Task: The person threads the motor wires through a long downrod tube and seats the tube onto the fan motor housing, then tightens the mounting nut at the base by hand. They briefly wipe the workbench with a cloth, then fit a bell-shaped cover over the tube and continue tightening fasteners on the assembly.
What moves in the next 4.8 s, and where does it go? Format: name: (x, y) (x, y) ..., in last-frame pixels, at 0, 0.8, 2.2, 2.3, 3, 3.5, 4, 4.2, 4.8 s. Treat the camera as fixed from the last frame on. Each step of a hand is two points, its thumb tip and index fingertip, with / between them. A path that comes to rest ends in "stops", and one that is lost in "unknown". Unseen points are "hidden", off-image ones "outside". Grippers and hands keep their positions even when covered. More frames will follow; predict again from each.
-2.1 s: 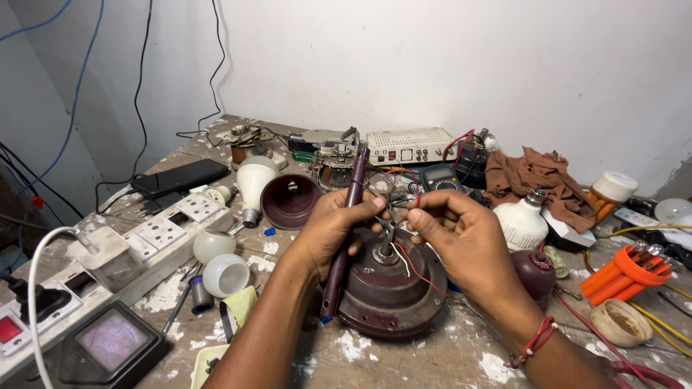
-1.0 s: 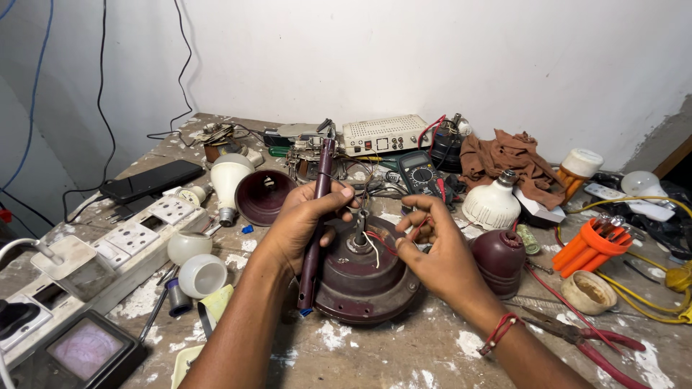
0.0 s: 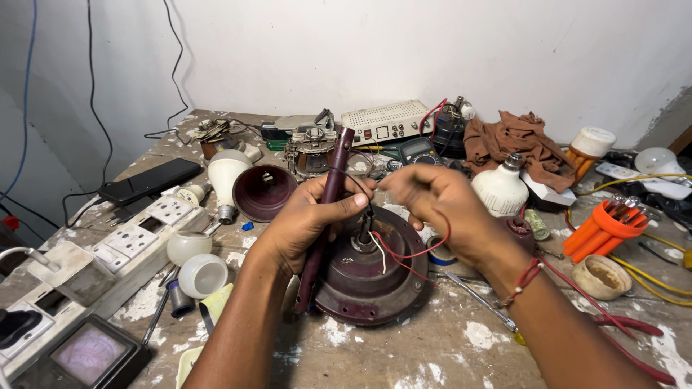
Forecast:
maroon downrod tube: (325, 217) (324, 221) (328, 213) (331, 213) (323, 219) (299, 219) (289, 206) (289, 202) (297, 207)
left hand: (364, 201)/(365, 196) (364, 232)/(370, 213) (369, 222)/(370, 207) (370, 222)/(372, 210) (363, 224)/(364, 213) (339, 204)/(340, 196) (305, 165)/(315, 159) (295, 154)/(312, 154) (301, 152)/(309, 151)
right hand: (394, 185)/(389, 194) (377, 221)/(378, 212) (403, 246)/(384, 224) (416, 249)/(386, 224) (401, 246)/(391, 223) (389, 266)/(386, 216) (395, 233)/(383, 207) (374, 179)/(375, 164) (308, 231)/(318, 209)

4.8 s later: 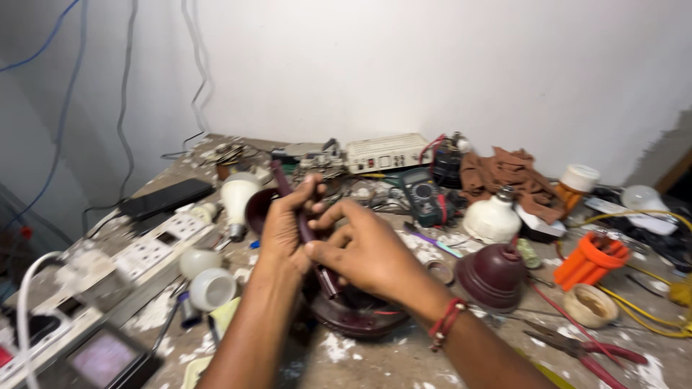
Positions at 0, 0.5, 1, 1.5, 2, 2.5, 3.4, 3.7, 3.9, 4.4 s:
maroon downrod tube: (304, 228) (345, 196) (358, 193) (403, 171) (415, 151) (410, 150) (390, 153) (393, 155) (394, 156) (399, 158)
maroon fan motor housing with wires: (357, 303) (357, 303) (357, 303) (357, 303) (361, 283) (361, 284) (362, 285) stops
left hand: (309, 177)/(317, 176) (327, 180)/(345, 185) (347, 186)/(361, 193) (339, 197)/(350, 194) (356, 243)/(361, 229) (364, 245)/(362, 234) (362, 247)/(366, 237) (364, 246)/(369, 236) (363, 247)/(371, 230) (364, 248)/(371, 237)
right hand: (314, 250)/(323, 230) (349, 195)/(351, 195) (363, 199)/(362, 208) (401, 185)/(399, 186) (403, 179)/(405, 167) (396, 185)/(398, 166) (381, 200)/(380, 175) (381, 202)/(380, 177) stops

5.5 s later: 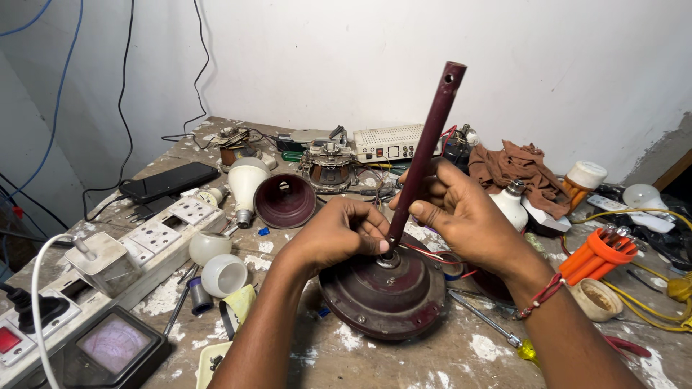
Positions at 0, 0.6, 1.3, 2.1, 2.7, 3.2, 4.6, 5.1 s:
maroon downrod tube: (424, 157) (420, 152) (420, 152) (396, 152) (375, 154) (379, 153) (404, 155) (399, 148)
maroon fan motor housing with wires: (384, 286) (382, 285) (381, 286) (372, 278) (361, 277) (363, 278) (378, 282) (372, 288)
small metal bolt: hidden hidden hidden hidden hidden hidden (516, 225) (391, 233)
left hand: (382, 250)/(387, 239) (386, 250)/(393, 233) (387, 246)/(394, 231) (377, 240)/(380, 226) (365, 240)/(369, 227) (367, 242)/(371, 227) (382, 244)/(384, 228) (380, 241)/(384, 228)
right hand: (412, 206)/(404, 183) (411, 204)/(402, 178) (436, 192)/(429, 163) (657, 286)/(629, 268) (561, 274)/(551, 270) (562, 287)/(560, 284) (512, 233)/(511, 242) (399, 238)/(406, 236)

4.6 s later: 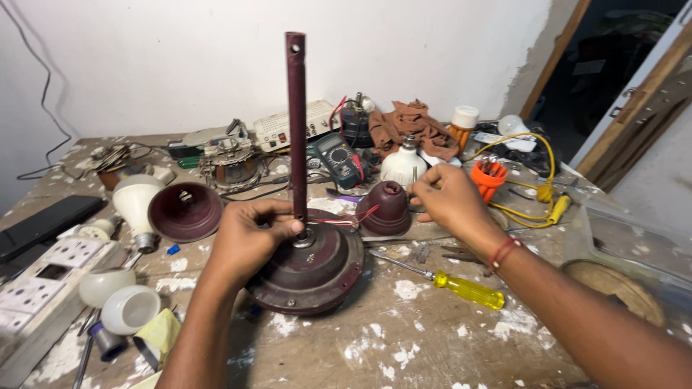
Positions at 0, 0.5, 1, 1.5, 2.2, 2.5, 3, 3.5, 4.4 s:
maroon downrod tube: (297, 135) (289, 130) (264, 131) (270, 134) (304, 125) (313, 125) (312, 124) (315, 124) (323, 127)
maroon fan motor housing with wires: (306, 264) (301, 271) (287, 273) (292, 271) (301, 273) (303, 274) (301, 275) (300, 276) (307, 271)
small metal bolt: (414, 176) (296, 214) (307, 214) (305, 220) (305, 225) (306, 226) (305, 226) (305, 227) (314, 227)
left hand: (299, 227)/(298, 211) (296, 225)/(297, 211) (285, 233)/(287, 219) (288, 231)/(284, 219) (305, 228)/(304, 210) stops
right hand: (412, 184)/(414, 192) (305, 217)/(311, 213) (309, 238)/(316, 227) (305, 244)/(311, 232) (306, 240)/(311, 232) (306, 239)/(314, 233) (301, 242)/(313, 240) (297, 242)/(309, 239) (320, 239)/(327, 233)

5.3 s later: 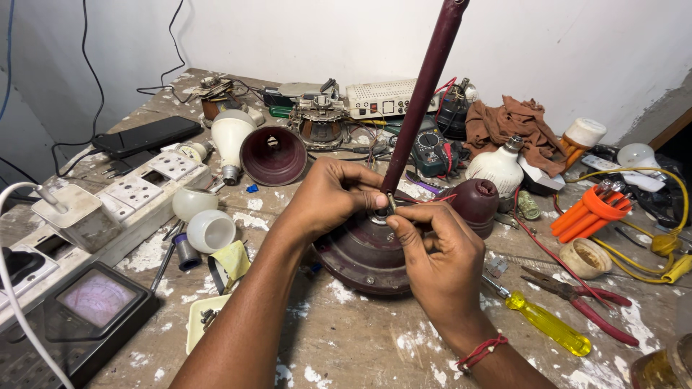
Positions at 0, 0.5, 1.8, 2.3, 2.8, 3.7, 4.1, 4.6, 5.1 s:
maroon downrod tube: (419, 99) (427, 99) (426, 105) (445, 112) (440, 107) (404, 117) (405, 106) (408, 99) (389, 112)
maroon fan motor housing with wires: (371, 245) (371, 247) (370, 246) (376, 250) (374, 249) (381, 236) (381, 235) (377, 238) (374, 237)
small metal bolt: (391, 203) (391, 201) hidden hidden hidden (394, 177) (394, 175) (392, 182) (389, 189)
left hand: (384, 204)/(387, 184) (385, 204)/(387, 186) (386, 205)/(389, 186) (383, 200)/(390, 184) (384, 198)/(387, 179) (377, 188)/(386, 180) (375, 179)/(389, 174) (369, 180)/(370, 179) (362, 180)/(365, 176)
right hand: (393, 218)/(399, 212) (389, 213)/(395, 210) (386, 203)/(398, 204) (391, 208)/(403, 206) (389, 204)/(421, 179) (441, 187)/(446, 177) (407, 193)/(411, 177) (403, 195)/(407, 187) (401, 198)/(406, 185)

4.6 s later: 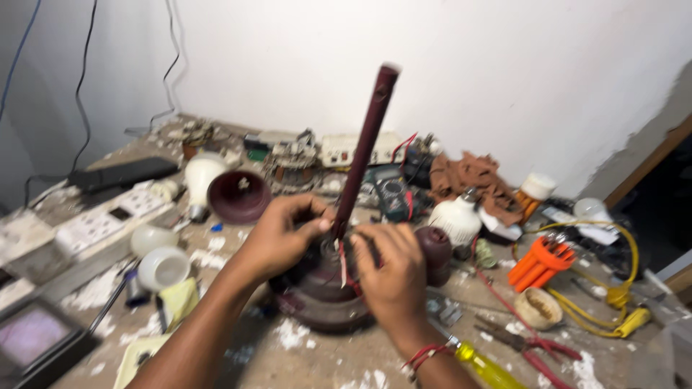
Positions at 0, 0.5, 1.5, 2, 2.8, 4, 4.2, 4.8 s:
maroon downrod tube: (363, 151) (349, 161) (359, 151) (356, 150) (360, 151) (349, 141) stops
maroon fan motor housing with wires: (328, 281) (326, 280) (326, 275) (329, 272) (330, 274) (343, 279) stops
small metal nut: hidden hidden hidden hidden hidden (385, 245) (377, 250) (364, 244)
left hand: (328, 224)/(330, 223) (324, 223)/(328, 220) (336, 235)/(332, 224) (336, 233)/(331, 221) (340, 234)/(334, 221) (360, 254)/(356, 244) (369, 258)/(374, 251) (361, 255)/(367, 253)
right hand: (355, 239)/(359, 231) (352, 242)/(356, 229) (356, 242)/(362, 230) (507, 260)/(504, 249) (501, 279)/(495, 272) (390, 254)/(392, 239) (382, 258)/(386, 240) (371, 259)/(376, 242)

